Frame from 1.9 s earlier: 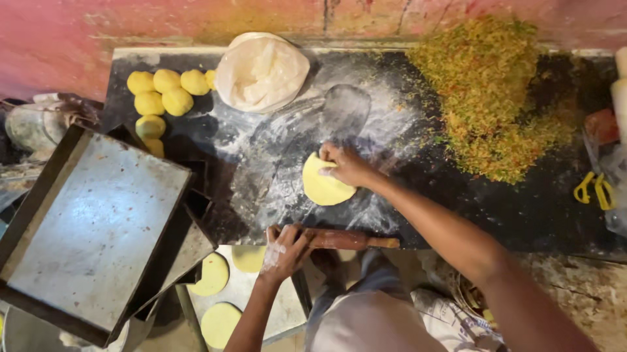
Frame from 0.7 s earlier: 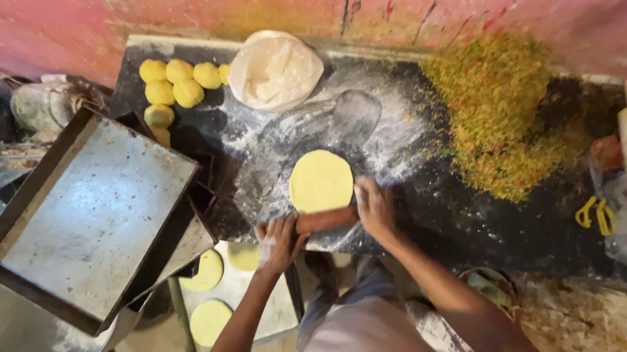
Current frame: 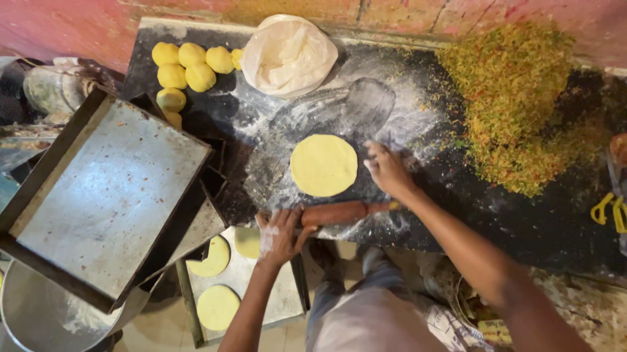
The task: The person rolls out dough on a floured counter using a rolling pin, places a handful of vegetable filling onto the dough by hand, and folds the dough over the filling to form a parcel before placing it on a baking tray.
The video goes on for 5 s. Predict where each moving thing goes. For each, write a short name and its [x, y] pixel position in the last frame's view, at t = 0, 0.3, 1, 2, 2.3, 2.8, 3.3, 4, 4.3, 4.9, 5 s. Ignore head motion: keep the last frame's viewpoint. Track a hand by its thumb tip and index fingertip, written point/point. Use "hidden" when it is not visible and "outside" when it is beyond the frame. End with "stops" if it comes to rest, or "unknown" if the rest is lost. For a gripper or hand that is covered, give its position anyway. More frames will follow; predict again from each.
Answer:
flat round of yellow dough: [323, 165] [323, 165] [323, 165] [323, 165] [323, 165] [333, 176] [368, 152] [367, 157] [368, 152] stops
brown wooden rolling pin: [334, 213] [325, 157] [340, 218] [335, 148] [337, 200] [266, 160] [242, 148] stops
left hand: [313, 229]/[299, 206] [298, 132]/[285, 130] [313, 230]/[306, 213] [311, 124]/[297, 120] [322, 213]/[301, 195] [268, 192]/[251, 184] [298, 173]/[287, 157] [385, 159]/[378, 138] [464, 102]/[457, 76] [537, 95]/[514, 86] [550, 103]/[534, 93]
right hand: [363, 161]/[362, 153] [359, 119]/[357, 116] [346, 138]/[355, 121] [365, 112]/[367, 110] [373, 182]/[375, 177] [353, 170]/[358, 164] [347, 181]/[344, 168] [464, 179]/[468, 155] [558, 110]/[557, 102] [569, 103]/[550, 114] [578, 115]/[555, 123]

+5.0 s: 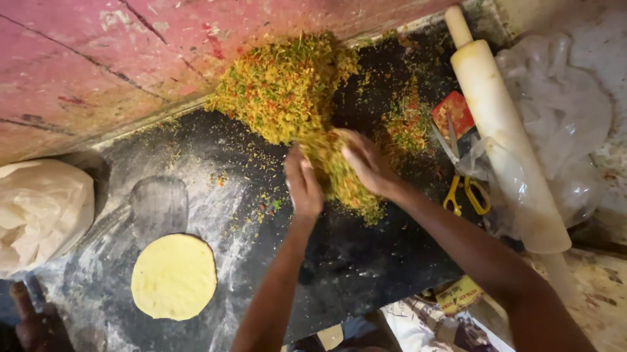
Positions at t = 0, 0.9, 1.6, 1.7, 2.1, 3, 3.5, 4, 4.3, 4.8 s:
handful of shredded vegetable filling: [331, 168] [362, 157] [178, 274] [169, 290] [170, 290] [191, 283] [180, 282] [194, 270] stops
left hand: [304, 164]/[299, 142] [229, 244]/[216, 212] [118, 322]/[137, 283] [118, 315]/[138, 278] [115, 309]/[146, 268] [145, 281]/[146, 271] [141, 290]/[153, 268] [132, 301]/[129, 275] [291, 208]/[290, 176] [144, 260]/[141, 257]
right hand: [349, 146]/[343, 153] [344, 167]/[361, 147] [162, 294]/[161, 273] [169, 312]/[151, 295] [161, 307]/[156, 269] [316, 217]/[325, 203] [189, 261]/[189, 262] [234, 226]/[231, 213] [322, 177]/[360, 170] [227, 235]/[228, 225]

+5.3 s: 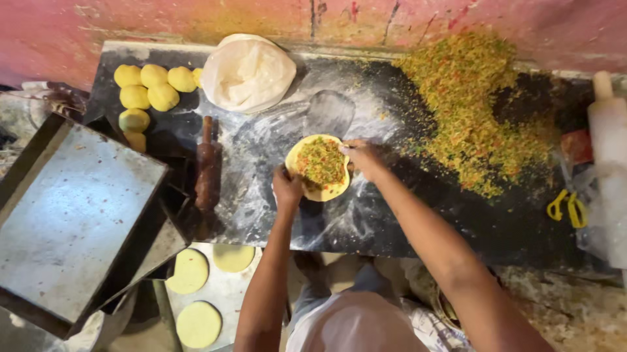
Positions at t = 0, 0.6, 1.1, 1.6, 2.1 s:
flat round of yellow dough: [318, 168] [299, 170] [298, 173] [302, 168] [305, 168]
handful of shredded vegetable filling: [319, 163] [297, 168] [295, 170] [299, 165] [303, 166]
left hand: [294, 173]/[285, 166] [283, 159]/[282, 156] [301, 171]/[295, 163] [297, 163]/[294, 161] [300, 160]/[295, 157]
right hand: [340, 149]/[340, 146] [314, 166]/[314, 161] [310, 170]/[301, 156] [297, 148]/[292, 142] [314, 150]/[296, 149]

